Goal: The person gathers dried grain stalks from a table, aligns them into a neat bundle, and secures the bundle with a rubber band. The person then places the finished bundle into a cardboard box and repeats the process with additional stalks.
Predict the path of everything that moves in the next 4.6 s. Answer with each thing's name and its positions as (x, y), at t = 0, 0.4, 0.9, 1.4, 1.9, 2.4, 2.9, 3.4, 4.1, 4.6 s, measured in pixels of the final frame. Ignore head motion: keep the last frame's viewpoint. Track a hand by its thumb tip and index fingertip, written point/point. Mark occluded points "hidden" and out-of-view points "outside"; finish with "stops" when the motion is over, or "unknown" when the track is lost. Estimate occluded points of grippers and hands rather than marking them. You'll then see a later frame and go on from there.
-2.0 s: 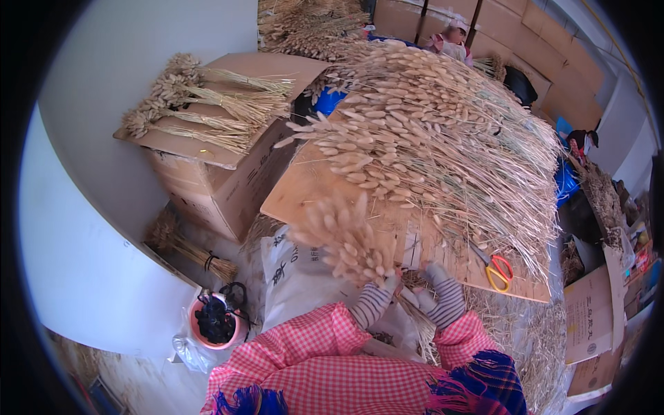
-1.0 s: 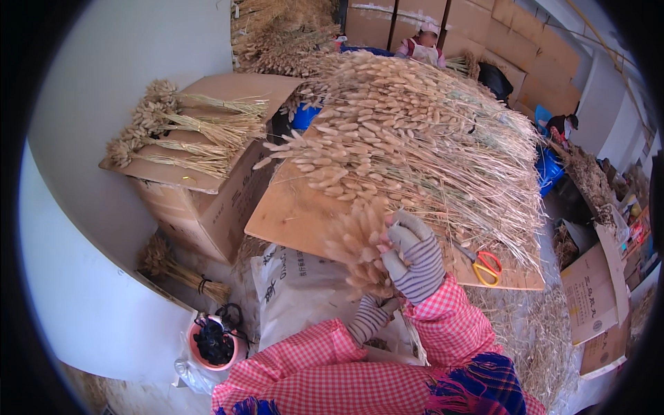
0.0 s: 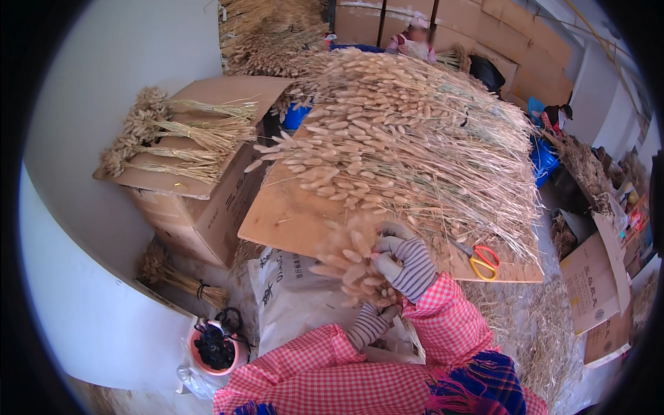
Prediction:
bundle of dried bunny tail stalks: (361, 272) (359, 274) (359, 277) (361, 275) (359, 274) (360, 272) (353, 279) (360, 260) (340, 245) (349, 249)
left hand: (397, 309)/(399, 298) (399, 311)/(398, 303) (396, 314)/(394, 305) (394, 308)/(396, 310) (397, 309)/(399, 303) (395, 309)/(397, 310) (393, 307)/(398, 300) (383, 290)/(386, 288) (369, 269)/(371, 270) (372, 276)/(374, 274)
right hand: (377, 259)/(375, 253) (374, 263)/(370, 258) (375, 269)/(369, 266) (379, 263)/(378, 256) (372, 266)/(372, 257) (372, 275)/(380, 264) (354, 253)/(355, 235) (403, 257)/(402, 248) (383, 294)/(380, 283) (385, 276)/(389, 262)

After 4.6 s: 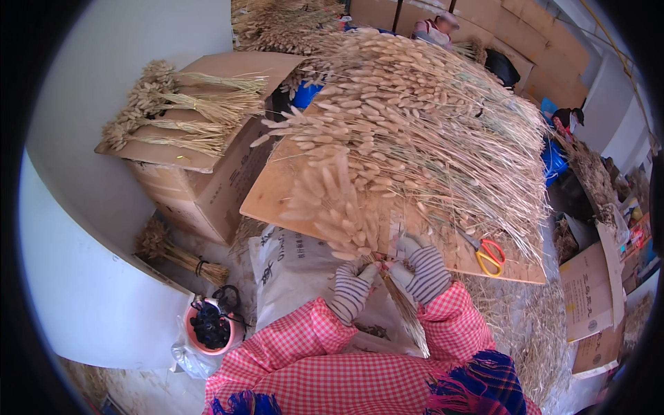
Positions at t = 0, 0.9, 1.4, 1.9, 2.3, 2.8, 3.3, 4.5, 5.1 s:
left hand: (377, 262)/(379, 260) (380, 270)/(380, 275) (386, 275)/(387, 276) (383, 277)/(382, 275) (378, 271)/(378, 275) (374, 275)/(375, 282) (379, 280)/(379, 280) (374, 261)/(377, 257) (379, 273)/(382, 270)
right hand: (390, 263)/(395, 249) (376, 220)/(380, 213) (369, 216)/(369, 211) (359, 243)/(364, 230) (381, 234)/(381, 223) (374, 263)/(377, 254) (370, 263)/(374, 257) (382, 287)/(378, 269) (385, 275)/(388, 261)

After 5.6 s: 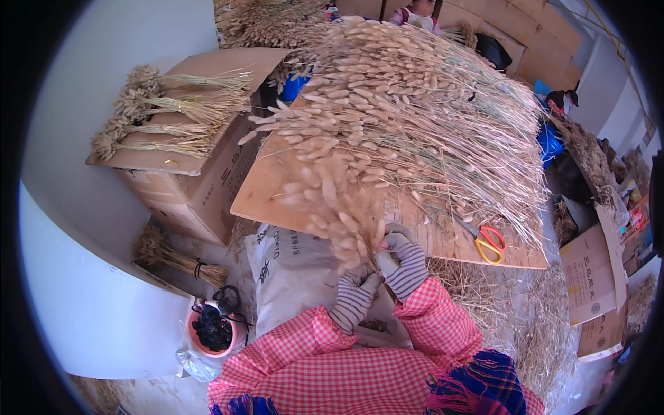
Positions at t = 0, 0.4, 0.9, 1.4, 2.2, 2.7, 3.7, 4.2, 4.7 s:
left hand: (378, 274)/(381, 278) (374, 271)/(376, 261) (379, 277)/(379, 263) (381, 277)/(380, 268) (373, 274)/(369, 259) (377, 282)/(376, 267) (379, 281)/(380, 273) (378, 281)/(379, 279) (376, 279)/(376, 279)
right hand: (379, 253)/(384, 247) (371, 264)/(375, 256) (371, 260)/(374, 252) (370, 263)/(374, 255) (372, 264)/(378, 257) (375, 262)/(372, 251) (369, 265)/(369, 256) (373, 262)/(376, 256) (373, 261)/(372, 250)

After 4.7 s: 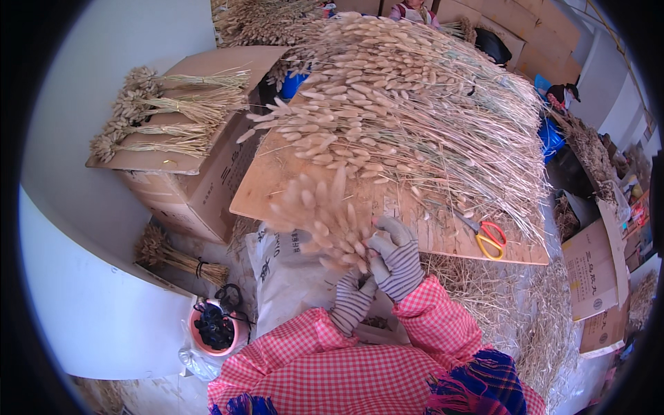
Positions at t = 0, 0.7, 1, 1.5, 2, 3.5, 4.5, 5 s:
right hand: (372, 257)/(372, 246) (383, 258)/(382, 248) (374, 259)/(373, 250) (369, 260)/(370, 250) (365, 260)/(368, 253) (361, 271)/(362, 263) (362, 270)/(368, 261) (366, 263)/(370, 254)

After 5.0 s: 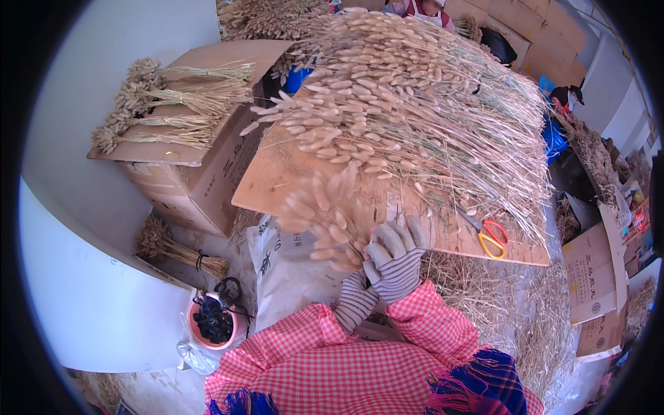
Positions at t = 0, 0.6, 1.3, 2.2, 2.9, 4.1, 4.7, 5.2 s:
bundle of dried bunny tail stalks: (342, 234) (349, 240) (359, 225) (363, 241) (343, 241) (352, 244) (347, 239) (358, 235)
left hand: (381, 277)/(384, 275) (378, 278)/(381, 278) (390, 262)/(389, 256) (389, 276)/(388, 277) (386, 279)/(386, 280) (380, 275)/(382, 280) (379, 274)/(380, 283) (385, 266)/(389, 274)
right hand: (368, 258)/(373, 249) (381, 258)/(387, 247) (393, 290)/(383, 264) (383, 229)/(374, 230) (363, 254)/(361, 243) (391, 257)/(388, 256) (381, 253)/(380, 240) (388, 295)/(387, 282)

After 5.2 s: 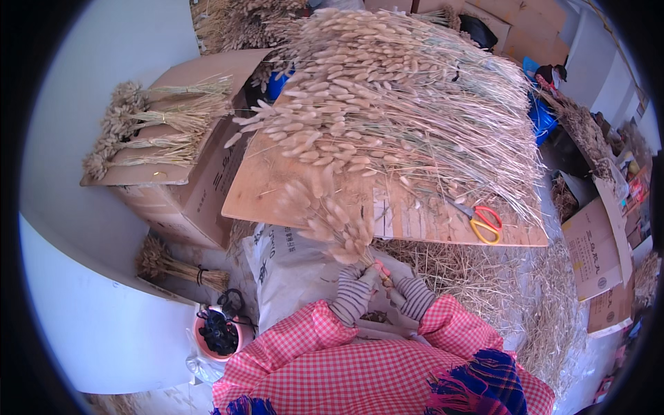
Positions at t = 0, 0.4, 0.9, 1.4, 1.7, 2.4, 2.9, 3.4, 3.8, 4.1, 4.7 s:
bundle of dried bunny tail stalks: (349, 234) (381, 215) (500, 163) (321, 203) (314, 205) (316, 204) (316, 199) (314, 203) (304, 183) (347, 77) (355, 78)
gold band tie: hidden hidden hidden (365, 247) (355, 246) (360, 250) (360, 249) (359, 252) (347, 227) (353, 123) (353, 107)
left hand: (378, 263)/(383, 271) (397, 255)/(401, 245) (387, 260)/(393, 256) (351, 240)/(363, 233) (343, 239)/(353, 233) (354, 250)/(363, 245) (353, 247)/(364, 238) (351, 251)/(362, 245) (339, 231)/(352, 220) (370, 260)/(350, 199) (345, 249)/(331, 206)
right hand: (385, 291)/(383, 279) (427, 258)/(430, 248) (509, 223)/(509, 212) (364, 255)/(351, 232) (365, 269)/(354, 241) (366, 272)/(353, 248) (367, 267)/(368, 269) (362, 269)/(363, 273) (352, 248)/(345, 254) (339, 148)/(336, 154) (320, 162)/(324, 175)

